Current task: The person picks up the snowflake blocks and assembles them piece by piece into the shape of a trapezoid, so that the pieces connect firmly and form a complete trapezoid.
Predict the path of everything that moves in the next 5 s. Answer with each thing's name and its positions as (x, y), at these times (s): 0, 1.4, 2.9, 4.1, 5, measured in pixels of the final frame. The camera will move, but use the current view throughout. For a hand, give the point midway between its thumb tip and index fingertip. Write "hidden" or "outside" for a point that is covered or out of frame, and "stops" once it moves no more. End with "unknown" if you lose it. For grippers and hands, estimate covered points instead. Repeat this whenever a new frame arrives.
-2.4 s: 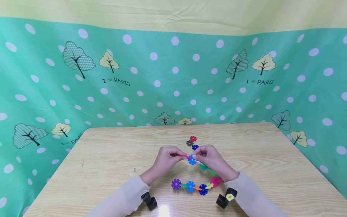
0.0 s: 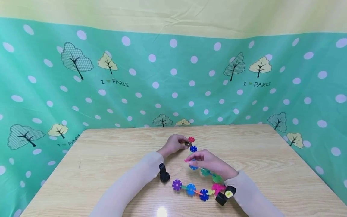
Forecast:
multicolored snowflake block chain: (205, 175) (206, 175) (206, 174) (210, 175) (216, 168)
brown snowflake block: (188, 144) (182, 155) (185, 154) (188, 157) (199, 144)
left hand: (187, 145) (180, 154) (183, 153) (184, 150) (188, 155)
right hand: (186, 163) (187, 160) (188, 159) (191, 161) (201, 151)

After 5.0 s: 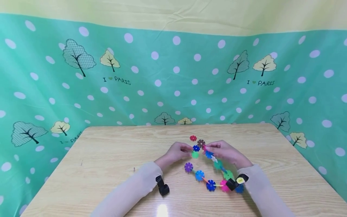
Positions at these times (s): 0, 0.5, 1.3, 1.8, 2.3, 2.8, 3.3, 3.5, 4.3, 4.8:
multicolored snowflake block chain: (218, 168) (218, 167) (221, 173) (209, 176) (189, 179) (181, 177) (180, 177) (177, 176) (178, 177) (181, 181)
brown snowflake block: (201, 143) (204, 142) (208, 146) (203, 148) (193, 150) (190, 150) (189, 151) (189, 150) (190, 151) hidden
light green snowflake block: (195, 155) (195, 155) (189, 154) (186, 154) (184, 154) (183, 152) (184, 153) (184, 152) (185, 152) (188, 159)
left hand: (191, 154) (192, 155) (188, 156) (183, 154) stops
right hand: (204, 150) (206, 147) (208, 148) (201, 150) (193, 152) (190, 151) (190, 153) (189, 153) (190, 154) (188, 160)

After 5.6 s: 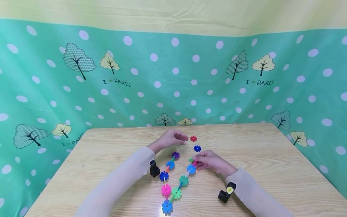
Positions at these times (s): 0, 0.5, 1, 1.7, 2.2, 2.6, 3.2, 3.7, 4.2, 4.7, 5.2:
multicolored snowflake block chain: (184, 181) (184, 181) (187, 183) (191, 180) (189, 180) (186, 179) stops
light green snowflake block: (191, 160) (191, 160) (194, 162) (198, 159) (196, 159) (192, 156) (191, 156) (191, 155) (191, 156) hidden hidden
dark blue snowflake block: (197, 148) (197, 148) (198, 148) (194, 148) (181, 148) (177, 144) (183, 156) (185, 156) (187, 156) stops
left hand: (185, 142) (193, 145) (197, 148) (194, 151) (181, 148) (176, 143) (181, 154) (184, 153) (185, 154) (187, 155) (184, 152)
right hand: (191, 161) (191, 162) (193, 162) (198, 160) (196, 159) (192, 157) stops

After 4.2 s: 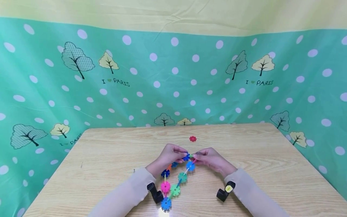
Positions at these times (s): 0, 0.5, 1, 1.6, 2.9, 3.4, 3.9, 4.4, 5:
red snowflake block: (192, 139) (192, 139) (192, 139) (192, 139) (193, 139) (191, 144) (183, 142) (184, 151) (184, 153)
left hand: (185, 155) (186, 156) (184, 153) (180, 139) (191, 140) (190, 144) (181, 145) (180, 152) (181, 156)

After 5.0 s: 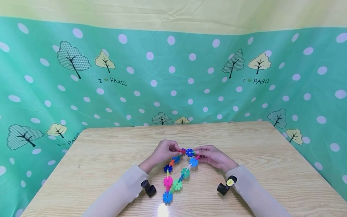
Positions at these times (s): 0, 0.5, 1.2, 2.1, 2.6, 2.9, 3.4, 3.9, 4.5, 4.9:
multicolored snowflake block chain: (185, 173) (185, 173) (184, 173) (186, 173) (187, 175) (189, 177) (187, 176) (189, 180) stops
dark blue snowflake block: (190, 153) (190, 152) (190, 152) (191, 153) (194, 155) (197, 157) (196, 159) stops
red snowflake block: (182, 151) (182, 151) (183, 152) (186, 151) (188, 155) stops
left hand: (178, 155) (179, 154) (183, 153) (185, 153) (180, 150) (183, 151) (182, 153) (181, 151) (180, 154) (181, 155)

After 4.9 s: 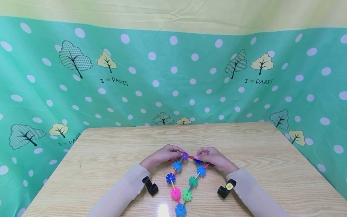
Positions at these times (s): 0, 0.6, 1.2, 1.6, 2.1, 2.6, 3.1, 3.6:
multicolored snowflake block chain: (193, 182) (194, 183) (195, 185) (193, 186) (189, 179) (185, 158) (182, 155) (179, 155)
dark blue snowflake block: (198, 161) (198, 161) (199, 163) (198, 165) (197, 160) (201, 150) (199, 148) (195, 149)
red snowflake block: (191, 157) (192, 157) (191, 161) (191, 162) (192, 156) (198, 144) (196, 143) (192, 144)
left hand: (182, 156) (183, 157) (185, 160) (186, 160) (178, 150) (164, 154) (165, 150) (161, 150)
right hand: (194, 158) (193, 159) (192, 161) (191, 162) (192, 157) (199, 145) (197, 143) (192, 144)

